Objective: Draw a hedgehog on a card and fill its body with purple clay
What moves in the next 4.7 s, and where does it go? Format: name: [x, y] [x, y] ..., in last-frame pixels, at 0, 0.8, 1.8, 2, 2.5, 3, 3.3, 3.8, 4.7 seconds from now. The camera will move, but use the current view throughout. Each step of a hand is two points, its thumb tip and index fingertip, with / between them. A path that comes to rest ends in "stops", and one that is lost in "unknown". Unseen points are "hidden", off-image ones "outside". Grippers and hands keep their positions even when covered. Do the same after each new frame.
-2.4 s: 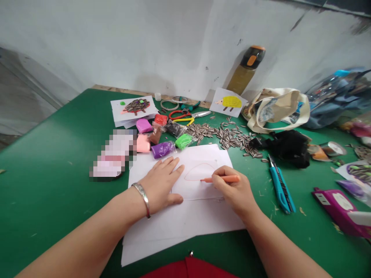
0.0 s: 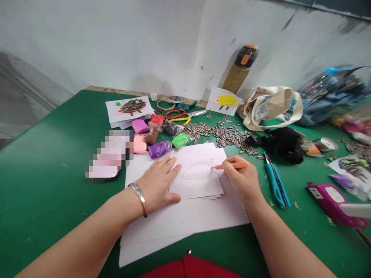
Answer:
orange marker pen: [230, 166] [230, 169] [234, 163] [233, 164] [214, 181] [212, 183] [207, 183] [205, 180] [204, 182]
right hand: [226, 164]/[225, 170] [226, 167]/[225, 174] [227, 159]/[222, 153] [226, 162]/[219, 160] [207, 180]/[205, 181] [205, 184]/[202, 185] [201, 183]/[197, 182] [198, 180]/[194, 178] [197, 181]/[193, 179]

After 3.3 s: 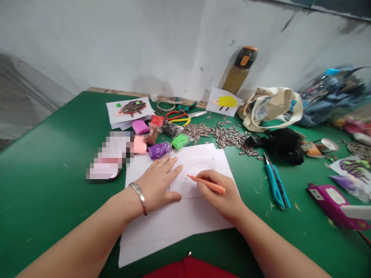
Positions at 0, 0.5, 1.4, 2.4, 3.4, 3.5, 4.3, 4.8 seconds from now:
orange marker pen: [207, 184] [205, 181] [203, 183] [201, 183] [197, 190] [198, 189] [202, 188] [207, 185]
right hand: [201, 184]/[197, 182] [198, 181]/[194, 179] [197, 182]/[193, 180] [194, 182]/[190, 179] [191, 189]/[186, 187] [192, 189]/[187, 187] [196, 186]/[192, 187] [200, 182]/[197, 182]

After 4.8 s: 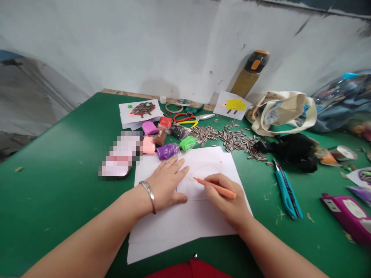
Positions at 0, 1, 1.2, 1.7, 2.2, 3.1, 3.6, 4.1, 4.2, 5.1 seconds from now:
orange marker pen: [215, 188] [229, 178] [225, 182] [222, 183] [222, 186] [231, 179] [230, 181] [231, 180] [231, 180] [237, 170]
right hand: [208, 184]/[204, 184] [219, 173]/[219, 182] [216, 178]/[215, 184] [214, 180]/[211, 184] [214, 183]/[214, 190] [224, 176]/[224, 184] [223, 179]/[222, 186] [224, 177]/[225, 185] [223, 178]/[224, 185] [228, 162]/[224, 159]

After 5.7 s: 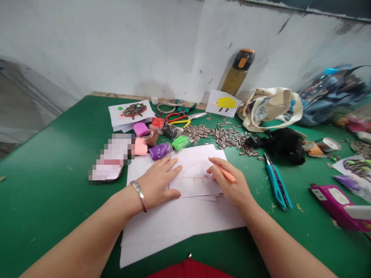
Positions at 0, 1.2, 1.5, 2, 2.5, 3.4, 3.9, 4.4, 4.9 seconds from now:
orange marker pen: [223, 171] [224, 171] [222, 171] [226, 169] [224, 168] [223, 154] [221, 159] stops
packet of purple clay: [161, 151] [161, 151] [161, 151] [161, 151] [161, 151] [165, 147] [165, 153] [168, 159] [180, 173]
left hand: [179, 193]/[182, 168] [177, 191]/[182, 170] [177, 192]/[181, 169] [177, 191]/[180, 169] [171, 165]/[174, 156] [160, 152]/[163, 143] [170, 152]/[169, 151] [175, 154]/[173, 159] [188, 167]/[183, 173]
right hand: [212, 168]/[209, 161] [213, 167]/[209, 160] [214, 165]/[208, 162] [219, 163]/[214, 159] [217, 153]/[214, 150] [219, 152]/[215, 144] [226, 159]/[217, 157] [227, 156]/[215, 148] [199, 168]/[192, 163]

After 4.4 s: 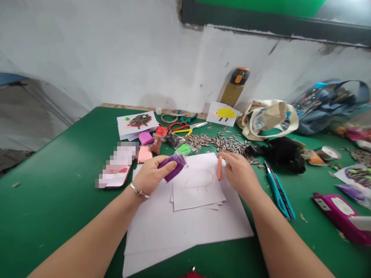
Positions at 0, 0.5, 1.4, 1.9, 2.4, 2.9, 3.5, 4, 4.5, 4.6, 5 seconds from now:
packet of purple clay: [173, 167] [184, 180] [191, 175] [188, 183] [186, 184] [187, 184] [188, 184] [187, 187] [186, 186] [185, 186] [186, 190]
left hand: [179, 162]/[176, 166] [191, 174]/[186, 180] [198, 162]/[192, 170] [197, 166]/[190, 176] [198, 170]/[192, 179] [199, 173]/[193, 177] [201, 179]/[195, 181] [202, 179]/[195, 182] [201, 178]/[198, 176] [200, 178]/[198, 178] [203, 183]/[196, 185]
right hand: [228, 164]/[217, 156] [201, 176]/[195, 171] [203, 177]/[197, 169] [198, 182]/[193, 175] [195, 185]/[190, 179] [197, 185]/[192, 179] [198, 188]/[194, 181] [200, 191]/[198, 189] [200, 186]/[194, 178] [200, 186]/[194, 181] [200, 190]/[197, 192]

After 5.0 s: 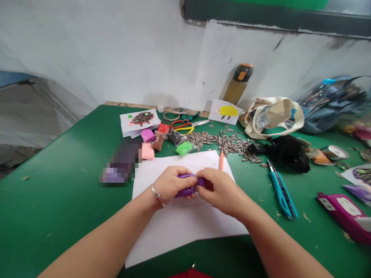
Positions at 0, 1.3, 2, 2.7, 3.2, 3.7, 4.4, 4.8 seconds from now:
packet of purple clay: [186, 185] [174, 161] [166, 146] stops
small lump of purple clay: [201, 182] [223, 162] [214, 168] [218, 169] hidden hidden [175, 164] [177, 166]
left hand: [203, 179]/[196, 182] [181, 157]/[180, 155] [138, 167]/[130, 159] [195, 151]/[201, 155] [177, 152]/[204, 158] [185, 153]/[211, 157] [178, 151]/[184, 152] [179, 152]/[183, 153]
right hand: [200, 186]/[198, 189] [214, 163]/[213, 160] [209, 171]/[203, 170] [208, 166]/[204, 166] [172, 203]/[179, 163] [179, 193]/[190, 153] [211, 174]/[208, 174] [211, 196]/[217, 207]

